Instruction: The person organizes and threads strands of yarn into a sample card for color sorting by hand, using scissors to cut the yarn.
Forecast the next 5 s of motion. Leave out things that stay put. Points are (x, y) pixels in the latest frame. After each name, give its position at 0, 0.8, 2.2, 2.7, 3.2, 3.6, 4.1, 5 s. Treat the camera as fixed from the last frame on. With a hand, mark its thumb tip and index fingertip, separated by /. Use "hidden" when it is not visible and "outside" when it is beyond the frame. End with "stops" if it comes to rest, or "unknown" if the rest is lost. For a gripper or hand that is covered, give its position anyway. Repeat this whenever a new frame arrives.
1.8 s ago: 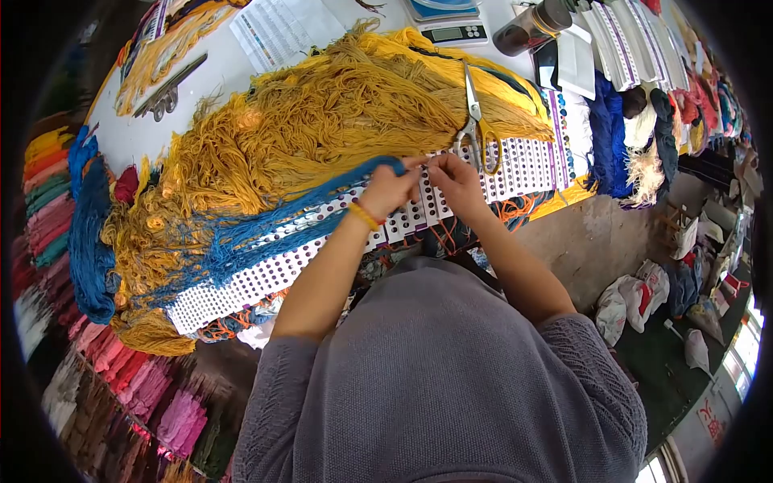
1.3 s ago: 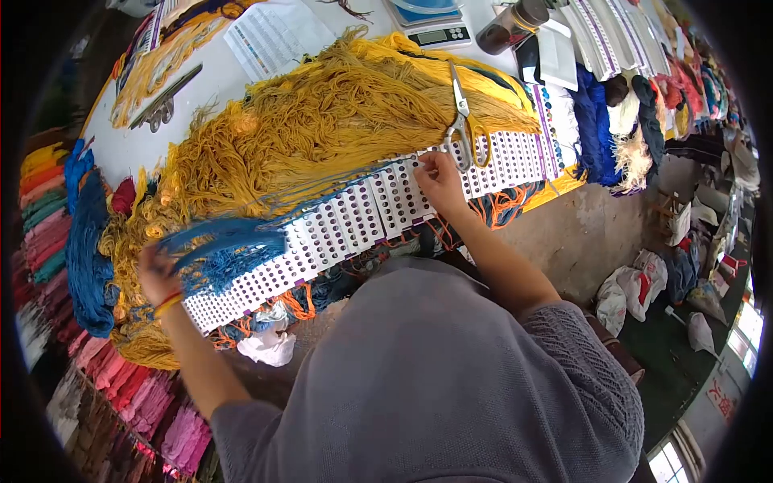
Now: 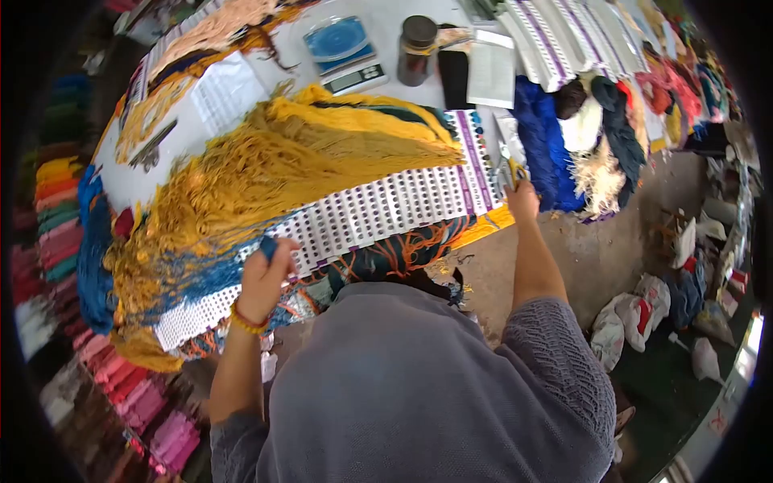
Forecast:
bundle of blue yarn strands: (220, 268) (195, 299) (202, 271) (223, 249) (232, 244) (223, 243) (211, 249) (195, 285)
left hand: (282, 245)/(295, 249) (227, 267)/(274, 247) (139, 305)/(141, 300) (304, 207)/(315, 214) (322, 205)/(325, 204) (300, 204)/(307, 200) (171, 241)/(175, 240) (246, 269)/(269, 263)
right hand: (507, 187)/(518, 185) (265, 271)/(268, 270) (484, 139)/(485, 149) (341, 192)/(344, 191) (330, 200)/(333, 195) (334, 202)/(337, 200) (335, 200)/(340, 192) (270, 279)/(272, 282)

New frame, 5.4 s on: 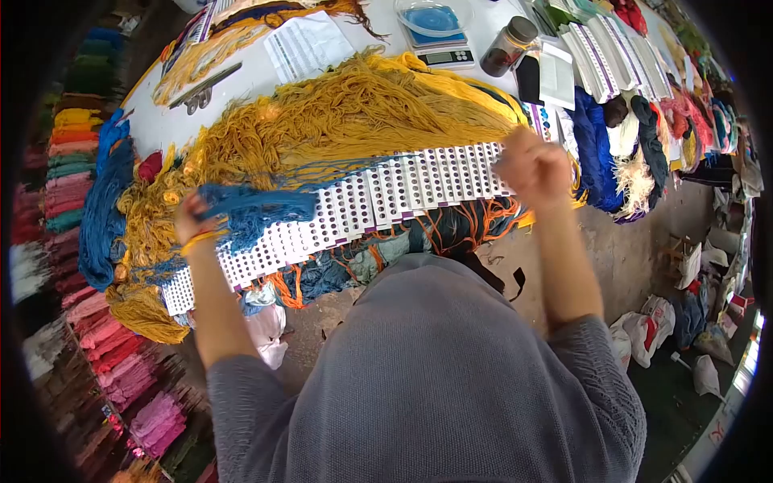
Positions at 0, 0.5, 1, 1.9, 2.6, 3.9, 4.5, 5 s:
bundle of blue yarn strands: (254, 208) (301, 173) (316, 176) (303, 176) (285, 179) (255, 194) (319, 174) (323, 160)
left hand: (185, 197)/(189, 193) (420, 158)/(422, 163) (427, 151)/(427, 153) (385, 150)/(380, 161) (364, 160)/(394, 162) (263, 162)/(273, 166) (436, 151)/(436, 154) (437, 138)/(442, 140)
right hand: (537, 146)/(535, 159) (472, 139)/(471, 140) (441, 145)/(442, 145) (440, 155)/(439, 150) (382, 183)/(381, 186) (580, 127)/(578, 121) (450, 147)/(451, 147) (450, 153)/(452, 150)

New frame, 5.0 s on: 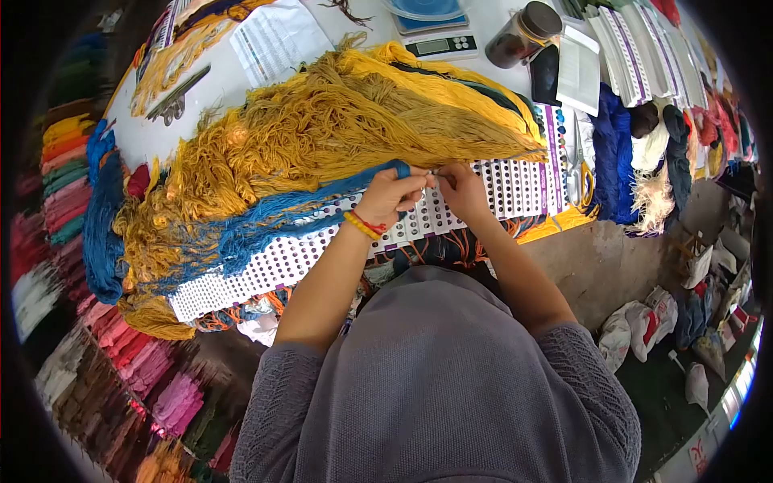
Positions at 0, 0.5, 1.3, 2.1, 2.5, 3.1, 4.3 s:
bundle of blue yarn strands: (290, 210) (290, 203) (261, 247) (273, 236) (277, 231) (269, 218) (312, 206)
left hand: (420, 173)/(427, 172) (260, 180)/(265, 182) (341, 231)/(373, 219) (368, 231)/(383, 227) (348, 219)/(361, 214) (344, 185)/(350, 180) (445, 182)/(447, 182)
right hand: (441, 178)/(444, 172) (440, 178)/(444, 170) (358, 245)/(359, 244) (380, 243)/(383, 240) (413, 214)/(410, 216) (534, 159)/(533, 153) (455, 176)/(455, 177)

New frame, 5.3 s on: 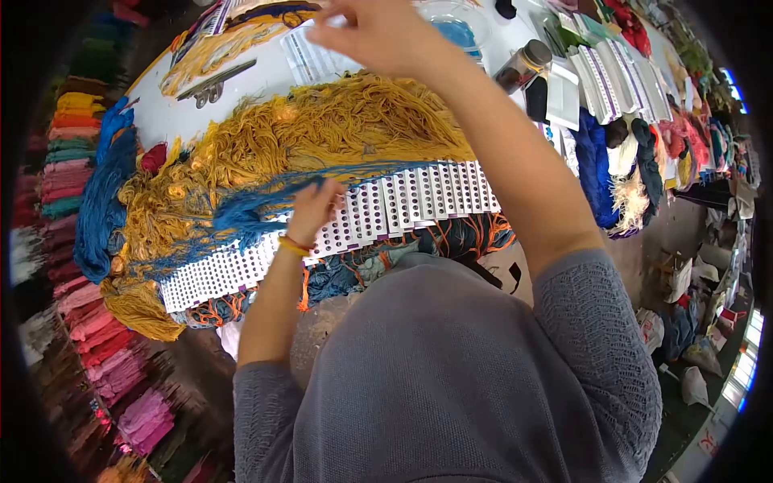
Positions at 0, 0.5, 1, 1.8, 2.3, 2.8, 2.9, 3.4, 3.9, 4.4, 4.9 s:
bundle of blue yarn strands: (254, 208) (277, 219) (300, 212) (337, 172) (363, 179) (365, 175) (370, 168) (337, 174) (359, 171) (351, 181) (268, 210)
left hand: (328, 178)/(339, 191) (336, 179)/(389, 174) (403, 179)/(424, 172) (427, 158)/(422, 165) (464, 166)/(459, 173) (470, 165)/(468, 170) (471, 159)/(472, 163) (382, 149)/(384, 153) (440, 152)/(459, 162) (427, 163)/(442, 170) (237, 182)/(245, 184)
right hand: (326, 37)/(335, 26) (381, 194)/(376, 196) (421, 197)/(422, 196) (559, 147)/(556, 146) (481, 162)/(481, 163) (481, 164)/(480, 163) (483, 165)/(483, 162) (481, 168)/(480, 161) (448, 179)/(445, 180) (458, 176)/(456, 177) (629, 151)/(622, 149)

